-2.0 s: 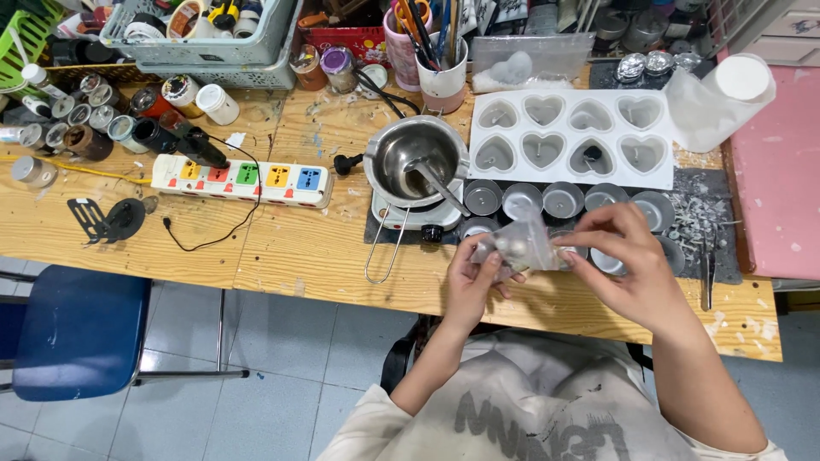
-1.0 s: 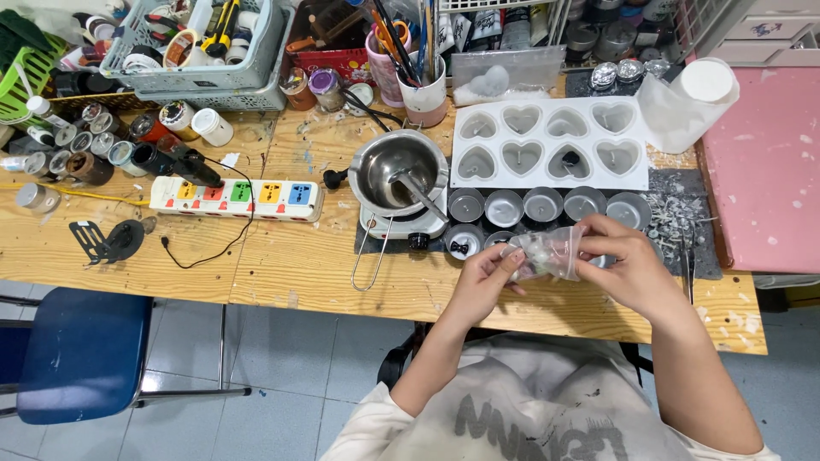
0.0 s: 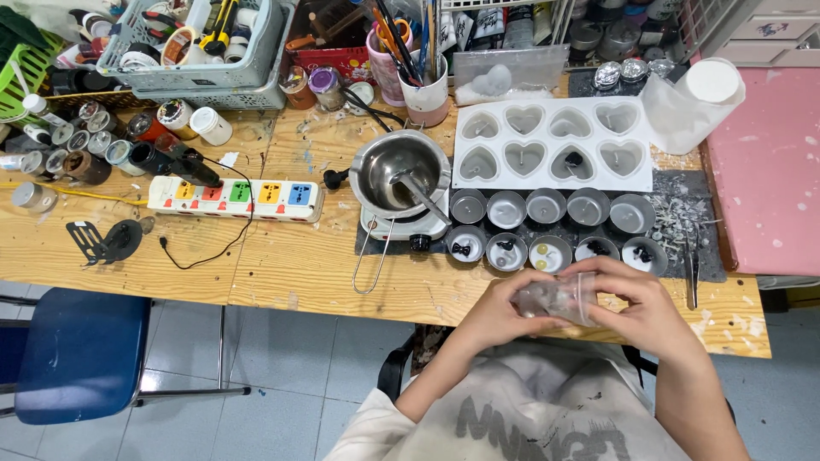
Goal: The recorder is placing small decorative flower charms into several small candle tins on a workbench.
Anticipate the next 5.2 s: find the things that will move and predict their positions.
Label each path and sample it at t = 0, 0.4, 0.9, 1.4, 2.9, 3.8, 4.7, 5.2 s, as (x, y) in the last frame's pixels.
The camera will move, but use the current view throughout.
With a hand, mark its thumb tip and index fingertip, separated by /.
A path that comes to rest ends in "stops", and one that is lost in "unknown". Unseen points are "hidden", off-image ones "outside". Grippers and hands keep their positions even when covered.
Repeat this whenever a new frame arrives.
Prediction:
clear zip bag of charms: (555, 298) (530, 294) (530, 292) (528, 295) (535, 258) (616, 226) (712, 135) (683, 143)
white pearl bead: hidden (622, 253) (573, 283) (579, 283) hidden hidden hidden hidden
left hand: (558, 326)/(553, 285) (528, 316)/(523, 284) (527, 314)/(520, 286) (524, 317)/(518, 291) (532, 281)/(527, 253) (624, 252)/(619, 203) (702, 127)/(702, 111) (670, 152)/(677, 136)
right hand: (582, 307)/(569, 289) (625, 264)/(634, 247) (581, 295)/(580, 278) (586, 296)/(584, 276) (569, 130)/(560, 131) (649, 237)/(648, 225) (748, 123)/(752, 108) (695, 185)/(695, 179)

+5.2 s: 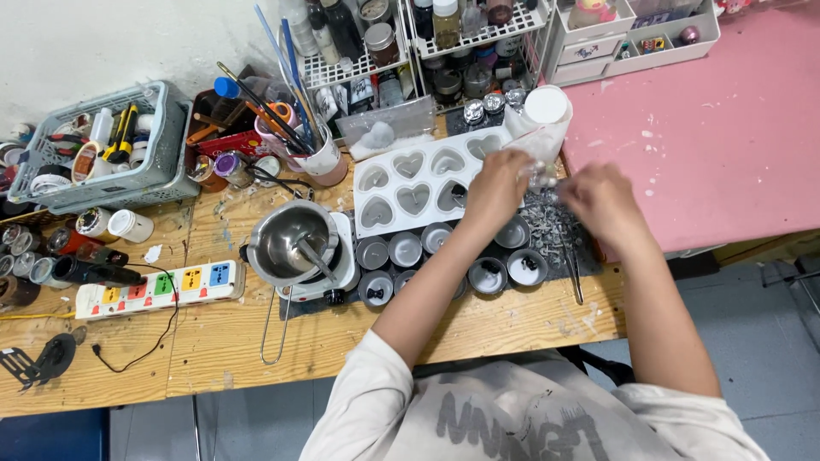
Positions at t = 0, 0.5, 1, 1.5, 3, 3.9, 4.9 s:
small black charm: hidden hidden (560, 224) (508, 273) (422, 274) hidden hidden
left hand: (527, 178)/(529, 162) (520, 225)/(523, 226) (553, 237)/(554, 224) (500, 280)/(497, 275) (416, 293)/(392, 265) (419, 280)/(389, 244) (420, 281)/(391, 244)
right hand: (563, 199)/(563, 193) (555, 224)/(555, 214) (568, 233)/(568, 227) (521, 280)/(519, 267) (433, 276)/(432, 265) (415, 254)/(415, 251) (417, 258)/(419, 250)

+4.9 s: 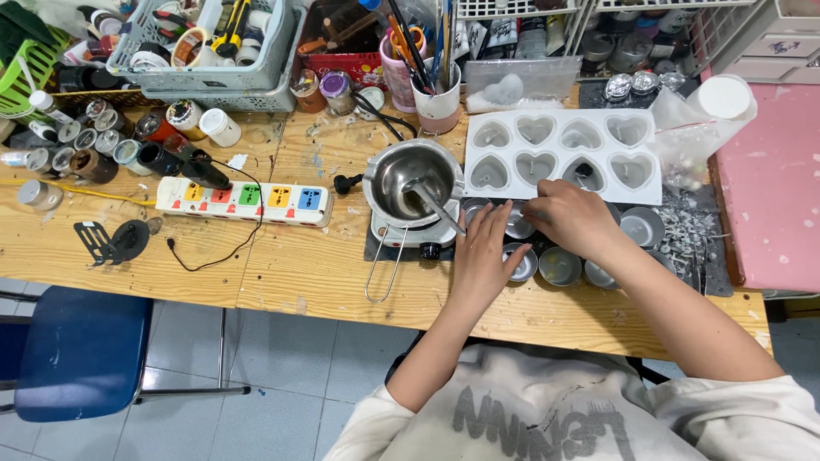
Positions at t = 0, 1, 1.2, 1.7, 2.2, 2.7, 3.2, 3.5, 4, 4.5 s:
clear zip bag of charms: (680, 154) (687, 151) (702, 143) (652, 230) (626, 245) (617, 248) (603, 254) (608, 258) (611, 260) (599, 258)
left hand: (527, 247)/(507, 202) (629, 268)/(630, 235) (640, 272)/(642, 235) (595, 241)/(599, 231) (598, 257)/(601, 240) (606, 268)/(589, 224) (622, 285)/(610, 231) (621, 288)/(613, 234) (591, 285)/(587, 215) (579, 266)/(575, 238)
right hand: (529, 222)/(531, 215) (682, 172)/(704, 165) (713, 169)/(720, 170) (673, 243)/(716, 218) (669, 261)/(687, 243) (653, 264)/(681, 241) (645, 271)/(654, 250) (655, 271)/(650, 253) (646, 279)/(635, 259) (631, 274)/(614, 253)

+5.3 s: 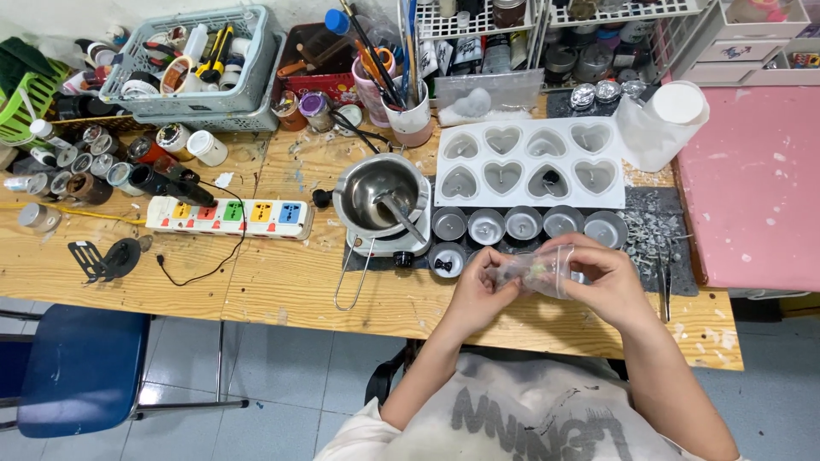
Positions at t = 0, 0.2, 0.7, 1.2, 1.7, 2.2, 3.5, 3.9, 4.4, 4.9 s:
clear zip bag of charms: (533, 271) (523, 274) (456, 278) (450, 285) (451, 287) (454, 287) (494, 253) (517, 251) (538, 250) (538, 256)
green flower charm: (538, 270) (534, 271) (578, 202) (488, 218) (479, 225) stops
left hand: (520, 281)/(514, 269) (510, 284)/(505, 272) (452, 287)/(442, 278) (445, 290)/(437, 281) (447, 289)/(439, 282) (450, 289)/(440, 282) (479, 266)/(475, 249) (503, 263)/(502, 242) (507, 251)/(517, 246) (519, 263)/(525, 252)
right hand: (550, 279)/(541, 264) (548, 280)/(536, 264) (576, 211)/(577, 197) (497, 224)/(487, 212) (494, 219)/(477, 215) (497, 226)/(479, 226) (533, 259)/(527, 246) (554, 265)/(544, 251) (552, 262)/(541, 245) (541, 264)/(532, 250)

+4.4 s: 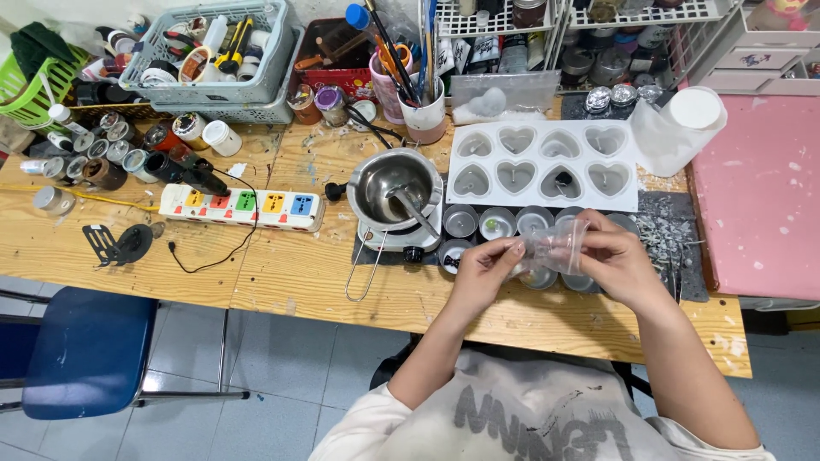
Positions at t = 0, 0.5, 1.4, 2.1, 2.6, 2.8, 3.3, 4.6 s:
clear zip bag of charms: (551, 248) (552, 254) (554, 242) (509, 258) (511, 260) (511, 260) (547, 260) (570, 269)
left hand: (520, 249)/(529, 244) (532, 261)/(538, 250) (533, 236)/(533, 243) (490, 249)/(494, 257) (492, 250)/(497, 261) (494, 251)/(497, 261) (523, 252)/(522, 255) (538, 268)/(536, 254)
right hand: (565, 261)/(554, 244) (555, 263)/(546, 248) (577, 248)/(571, 232) (589, 276)/(584, 259) (590, 295)/(575, 274) (585, 295)/(574, 277) (591, 274)/(585, 259) (581, 281)/(571, 258)

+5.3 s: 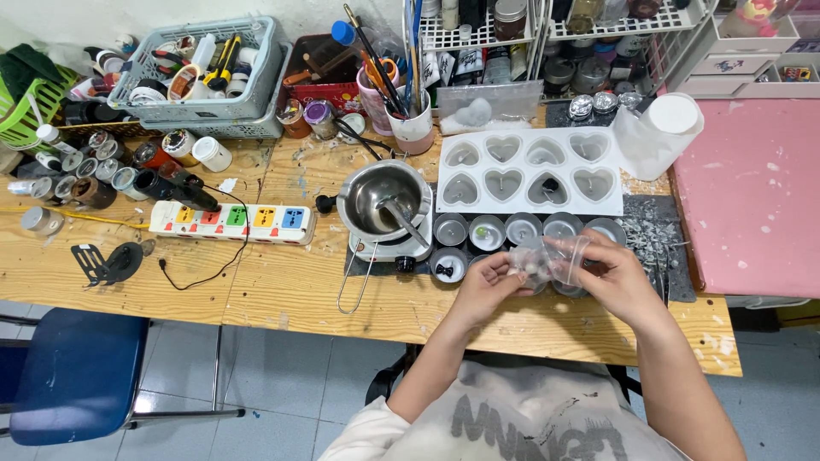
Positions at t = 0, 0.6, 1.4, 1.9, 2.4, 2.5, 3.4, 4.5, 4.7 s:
clear zip bag of charms: (547, 260) (545, 267) (493, 255) (491, 255) (493, 256) (494, 256) (552, 267) stops
left hand: (523, 274)/(530, 263) (528, 271)/(527, 268) (478, 266)/(486, 257) (476, 265)/(484, 257) (479, 266)/(487, 257) (479, 268)/(486, 258) (531, 288)/(525, 248) (529, 279)/(528, 267) (524, 272)/(529, 263)
right hand: (557, 272)/(548, 246) (560, 275)/(550, 258) (602, 229)/(607, 217) (605, 240)/(595, 227) (598, 246)/(593, 236) (604, 245)/(596, 232) (583, 273)/(571, 257) (571, 277)/(559, 262) (570, 277)/(557, 264)

